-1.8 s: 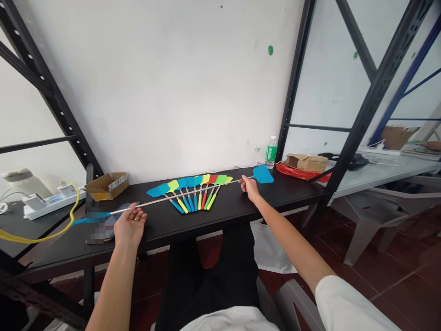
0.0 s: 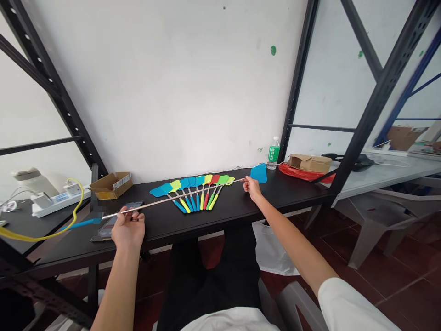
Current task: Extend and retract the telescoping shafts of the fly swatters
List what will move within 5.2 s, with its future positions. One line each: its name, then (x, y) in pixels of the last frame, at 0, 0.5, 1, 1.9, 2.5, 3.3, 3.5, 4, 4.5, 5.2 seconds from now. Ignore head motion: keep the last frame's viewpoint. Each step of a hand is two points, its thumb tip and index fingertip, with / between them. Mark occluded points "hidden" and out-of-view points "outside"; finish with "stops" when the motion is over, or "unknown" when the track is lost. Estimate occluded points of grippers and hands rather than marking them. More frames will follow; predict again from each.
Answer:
blue telescoping fly swatter: (194, 192) (195, 192) (199, 194) (206, 191) (206, 192) (207, 192) (209, 191) stops
left hand: (122, 214)/(126, 209) (123, 213)/(127, 208) (125, 210)/(133, 206) (144, 204)/(153, 207) (126, 207)/(140, 206) (127, 207)/(135, 211) (135, 205)/(139, 213) (143, 201)/(147, 213) (141, 201)/(148, 214) (140, 209)/(140, 216)

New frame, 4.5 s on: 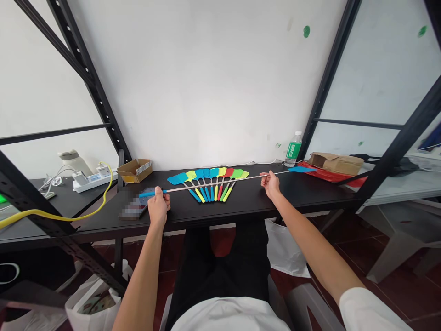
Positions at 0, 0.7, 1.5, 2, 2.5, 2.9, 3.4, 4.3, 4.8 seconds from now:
blue telescoping fly swatter: (228, 182) (226, 183) (226, 184) (226, 183) (222, 184) (222, 183) (216, 184) (217, 190) (222, 187)
left hand: (161, 186)/(167, 198) (160, 193)/(160, 199) (162, 194)/(160, 200) (161, 194)/(160, 201) (163, 188)/(162, 199) (154, 191)/(153, 199) (145, 195)/(149, 199) (141, 199)/(140, 200) (142, 198)/(124, 195)
right hand: (270, 169)/(262, 174) (269, 169)/(262, 175) (268, 168)/(262, 174) (267, 169)/(262, 175) (263, 169)/(259, 176) (267, 168)/(261, 174) (273, 166)/(263, 172) (289, 173)/(283, 177) (300, 174)/(298, 175)

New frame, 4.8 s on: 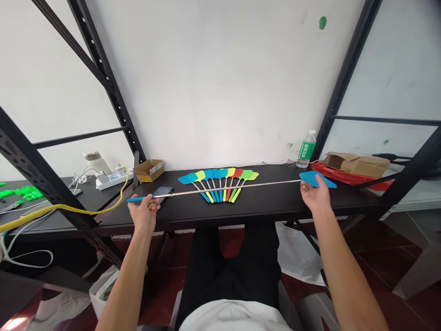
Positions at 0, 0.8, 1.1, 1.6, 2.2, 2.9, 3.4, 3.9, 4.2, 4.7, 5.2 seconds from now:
blue telescoping fly swatter: (231, 188) (223, 197) (225, 200) (221, 198) (217, 196) (214, 195) (213, 195) (212, 194) (213, 194) (223, 192) (230, 188)
left hand: (155, 196)/(139, 193) (123, 195)/(128, 203) (129, 198)/(128, 210) (131, 199)/(127, 211) (136, 198)/(131, 209) (137, 197)/(133, 209) (139, 196)/(134, 208) (142, 195)/(139, 208) (141, 194)/(139, 206) (146, 200)/(143, 195) (168, 201)/(164, 194)
right hand: (314, 175)/(311, 177) (314, 188)/(312, 186) (316, 190)/(315, 189) (308, 188)/(308, 188) (298, 186)/(294, 184) (292, 185)/(287, 181) (289, 184)/(282, 181) (283, 185)/(276, 182) (286, 185)/(282, 183) (302, 177)/(300, 176) (312, 174)/(310, 173)

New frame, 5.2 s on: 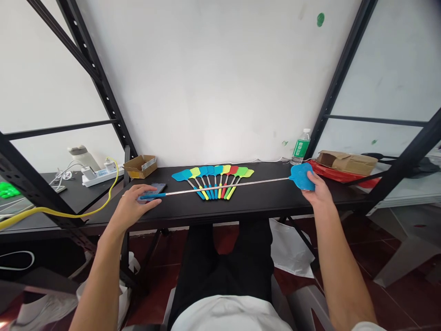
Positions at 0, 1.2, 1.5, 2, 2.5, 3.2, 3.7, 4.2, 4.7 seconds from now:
blue telescoping fly swatter: (226, 186) (231, 195) (230, 196) (234, 196) (234, 196) (227, 196) (224, 196) (222, 195) (217, 196)
left hand: (161, 199)/(156, 191) (189, 203)/(186, 206) stops
right hand: (306, 172)/(305, 171) (301, 178)/(305, 176) (299, 179)/(304, 175) (305, 182)/(307, 186) (301, 184)/(304, 184) (289, 181)/(292, 182) (282, 179)/(284, 181) (278, 179)/(281, 180) (269, 179)/(272, 181)

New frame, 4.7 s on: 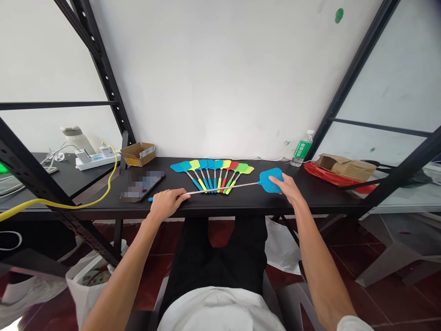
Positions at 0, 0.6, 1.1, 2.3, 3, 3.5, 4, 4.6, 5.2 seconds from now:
blue telescoping fly swatter: (216, 189) (215, 189) (214, 189) (206, 190) (202, 191) (216, 184) (223, 189) (222, 189) (220, 187)
left hand: (189, 194)/(183, 200) (189, 194)/(183, 199) (189, 194)/(183, 199) (189, 193)/(183, 199) (188, 194)/(183, 199) (188, 194)/(184, 197) (183, 193)/(180, 200) (182, 194)/(177, 199) (181, 192)/(175, 197)
right hand: (270, 177)/(272, 179) (269, 176)/(271, 178) (266, 176)/(268, 177) (250, 179)/(253, 179) (241, 182)/(244, 180) (265, 169)/(265, 170) (273, 181)/(269, 179) (268, 181)/(263, 178) (267, 180)/(261, 177)

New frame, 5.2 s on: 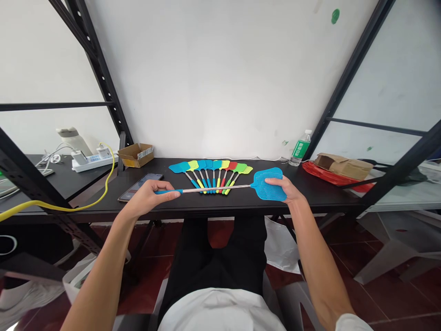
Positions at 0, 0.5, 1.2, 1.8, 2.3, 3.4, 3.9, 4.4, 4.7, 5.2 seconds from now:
left hand: (180, 194)/(173, 199) (180, 193)/(172, 199) (179, 194)/(172, 198) (179, 194)/(173, 199) (178, 194)/(173, 201) (175, 196)/(170, 197) (177, 195)/(172, 199) (188, 196)/(178, 203) (194, 196)/(184, 204) (201, 195)/(192, 203)
right hand: (266, 180)/(260, 177) (266, 180)/(260, 176) (266, 180)/(260, 176) (265, 180)/(259, 177) (264, 180)/(259, 177) (267, 178)/(260, 174) (263, 179)/(256, 174) (256, 180)/(249, 177) (252, 183)/(245, 179) (247, 184)/(241, 179)

